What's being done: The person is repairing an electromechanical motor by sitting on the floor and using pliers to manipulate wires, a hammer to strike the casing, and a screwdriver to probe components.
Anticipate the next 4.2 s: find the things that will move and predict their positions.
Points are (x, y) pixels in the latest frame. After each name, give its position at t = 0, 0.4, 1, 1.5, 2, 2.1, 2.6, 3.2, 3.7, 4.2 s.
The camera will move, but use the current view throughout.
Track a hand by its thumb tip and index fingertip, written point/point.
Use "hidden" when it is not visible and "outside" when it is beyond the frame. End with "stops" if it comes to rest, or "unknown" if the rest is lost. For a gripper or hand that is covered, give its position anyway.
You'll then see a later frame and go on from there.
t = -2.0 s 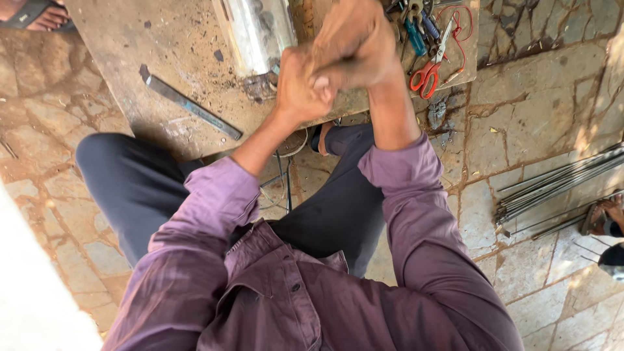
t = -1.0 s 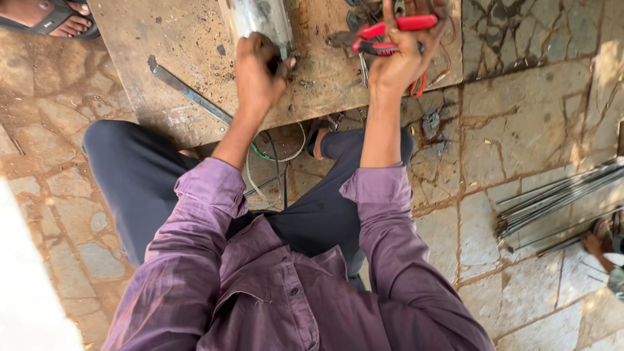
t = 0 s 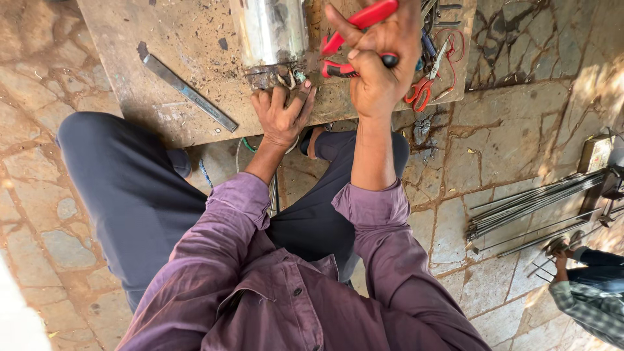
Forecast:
red-handled pliers: (346, 47) (324, 43) (319, 51) (325, 44) (390, 49) (384, 58) (361, 54) (359, 65) (335, 59) (329, 58)
left hand: (311, 91)/(308, 83) (311, 91)/(308, 83) (310, 93)/(307, 85) (304, 106)/(295, 101) (244, 70)/(241, 65) (246, 87)/(240, 78) (311, 74)/(307, 64) (304, 45)/(291, 45) (306, 50)/(291, 48) (298, 54)/(295, 46)
right hand: (358, 58)/outside (337, 51)/outside (338, 47)/(334, 14) (330, 38)/(318, 28) (415, 46)/(452, 10) (400, 39)/(419, 17) (373, 39)/(384, 19) (376, 69)/(414, 36) (348, 66)/(404, 18) (340, 59)/(352, 14)

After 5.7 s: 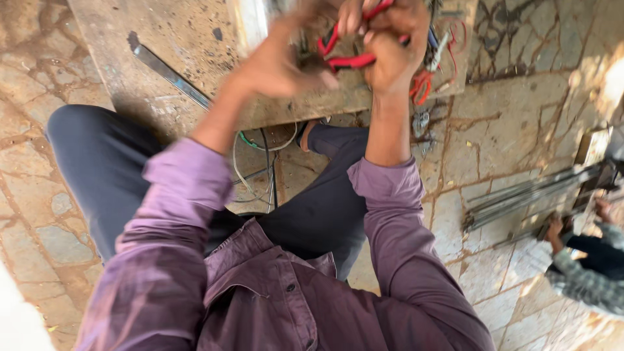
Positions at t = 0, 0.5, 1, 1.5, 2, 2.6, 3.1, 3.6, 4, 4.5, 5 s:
red-handled pliers: (341, 47) (391, 50) (397, 44) (354, 43) (315, 38) (317, 39) (392, 23) (383, 37) (377, 41) (338, 70) (349, 76)
flat steel chisel: (175, 79) (175, 79) (175, 79) (175, 79) (175, 79) (175, 79) (175, 79) (175, 79) (175, 79) (178, 74) (189, 63)
wooden-handled hammer: (390, 93) (390, 93) (390, 93) (390, 93) (390, 93) (390, 93) (390, 93) (390, 93) (390, 93) (390, 93) (396, 63)
left hand: (332, 70)/(324, 14) (299, 52)/(288, 49) (311, 82)/(308, 83) (311, 80)/(306, 86) (312, 80)/(308, 76) (311, 83)/(308, 73) (308, 81)/(304, 73) (288, 25)/(280, 30) (288, 28)/(278, 32) (166, 57)/(136, 66) (176, 53)/(169, 52)
right hand: (372, 40)/(380, 25) (413, 43)/(446, 1) (411, 50)/outside (374, 44)/(383, 25) (339, 43)/(339, 13) (345, 29)/(358, 15) (436, 3)/outside (413, 19)/(428, 13) (401, 25)/(420, 17) (343, 89)/(350, 81) (367, 64)/(384, 71)

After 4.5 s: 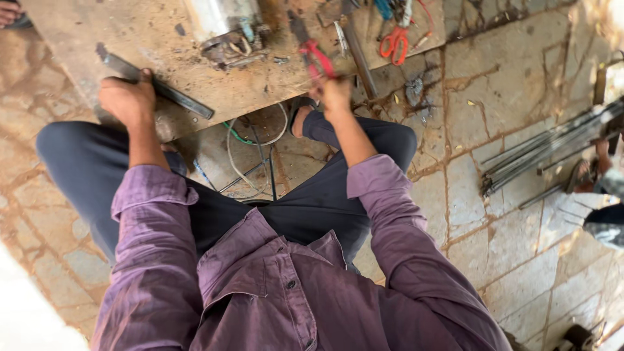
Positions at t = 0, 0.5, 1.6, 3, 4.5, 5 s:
flat steel chisel: (159, 86) (154, 69) (260, 137) (318, 108) (304, 103) (308, 99)
wooden-handled hammer: (356, 49) (351, 36) (378, 179) (367, 181) (366, 227) (364, 194)
left hand: (148, 73)/(123, 87) (147, 63)/(140, 64) (273, 122)/(277, 137) (346, 129)/(333, 118) (338, 126)/(320, 117) (342, 124)/(331, 108)
right hand: (325, 74)/(332, 65) (346, 45)/(365, 48) (370, 193)/(352, 171) (363, 198)/(346, 179) (348, 214)/(351, 205) (350, 204)/(355, 189)

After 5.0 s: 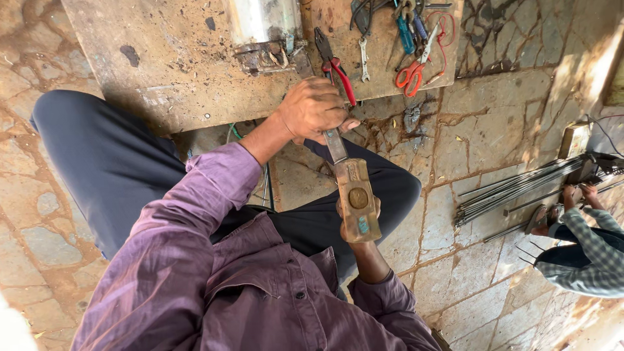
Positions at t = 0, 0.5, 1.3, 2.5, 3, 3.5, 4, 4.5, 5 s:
flat steel chisel: (321, 107) (316, 107) (318, 102) (279, 105) (249, 54) (256, 106) (220, 7) (352, 45) (351, 72)
wooden-handled hammer: (358, 205) (357, 209) (357, 203) (354, 187) (365, 67) (377, 55) (366, 54) (379, 86) (424, 148)
left hand: (346, 134)/(338, 118) (333, 134)/(329, 118) (343, 120)/(330, 116) (280, 100)/(292, 99) (277, 42)/(269, 43) (274, 103)/(277, 79) (258, 13)/(252, 39) (383, 60)/(362, 52) (366, 92)/(358, 78)
right hand: (343, 213)/(349, 199) (345, 210)/(341, 204) (377, 211)/(338, 213) (376, 190)/(339, 194) (359, 67)/(357, 73) (368, 53)/(370, 57) (355, 53)/(356, 59) (398, 70)/(377, 78) (441, 160)/(405, 154)

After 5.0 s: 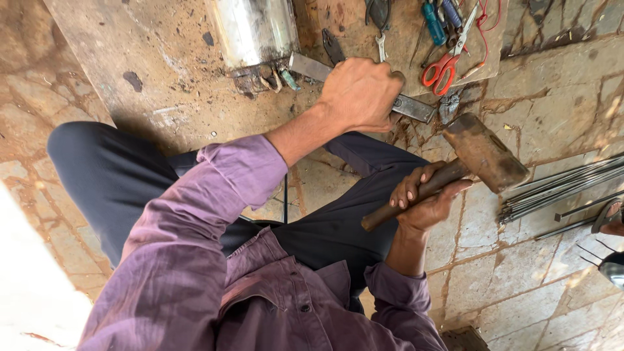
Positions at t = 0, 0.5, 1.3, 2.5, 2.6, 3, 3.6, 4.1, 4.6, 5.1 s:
flat steel chisel: (362, 88) (363, 86) (358, 80) (354, 67) (353, 71) (349, 66) (348, 65) (343, 67) (105, 49) (160, 83)
wooden-handled hammer: (450, 173) (458, 168) (454, 148) (452, 128) (457, 132) (459, 116) (440, 121) (434, 121) (386, 92) (335, 90)
left hand: (380, 110)/(371, 95) (394, 106)/(377, 89) (386, 96)/(375, 80) (380, 78)/(375, 69) (375, 74)/(368, 69) (377, 68)/(372, 64) (371, 66)/(365, 63) (368, 61)/(366, 55) (183, 33)/(162, 36) (157, 67)/(131, 53)
right hand: (470, 188)/(426, 178) (479, 182)/(432, 176) (486, 148)/(437, 157) (477, 119)/(433, 139) (484, 119)/(438, 135) (482, 101)/(437, 118) (466, 103)/(427, 124) (456, 98)/(417, 120) (375, 85)/(380, 88) (316, 78)/(320, 65)

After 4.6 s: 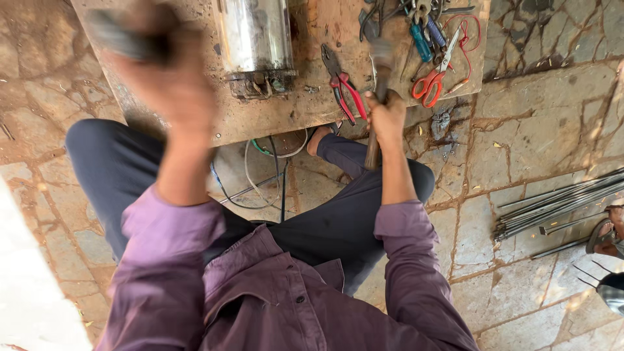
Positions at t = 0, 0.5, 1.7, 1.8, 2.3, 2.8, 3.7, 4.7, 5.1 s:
flat steel chisel: (137, 41) (173, 84) (175, 96) stops
wooden-handled hammer: (378, 96) (331, 77) (331, 77) (331, 77) (331, 77) (331, 77) (331, 77) hidden hidden
dark metal pincers: (371, 20) (371, 20) (355, 30) (365, 27) (414, 44) (303, 109) (319, 66) (282, 65) (280, 78)
left hand: (201, 33)/(184, 34) (171, 71)/(149, 57) (288, 110)/(211, 78) (291, 108)/(214, 74) (291, 102)/(217, 70) stops
right hand: (369, 94)/(375, 97) (316, 79)/(319, 69) (350, 32)/(368, 14) (364, 26)/(369, 20) (470, 35)/(442, 52) (366, 33)/(348, 55) (370, 32)/(341, 48) (303, 71)/(306, 36) (296, 76)/(302, 45)

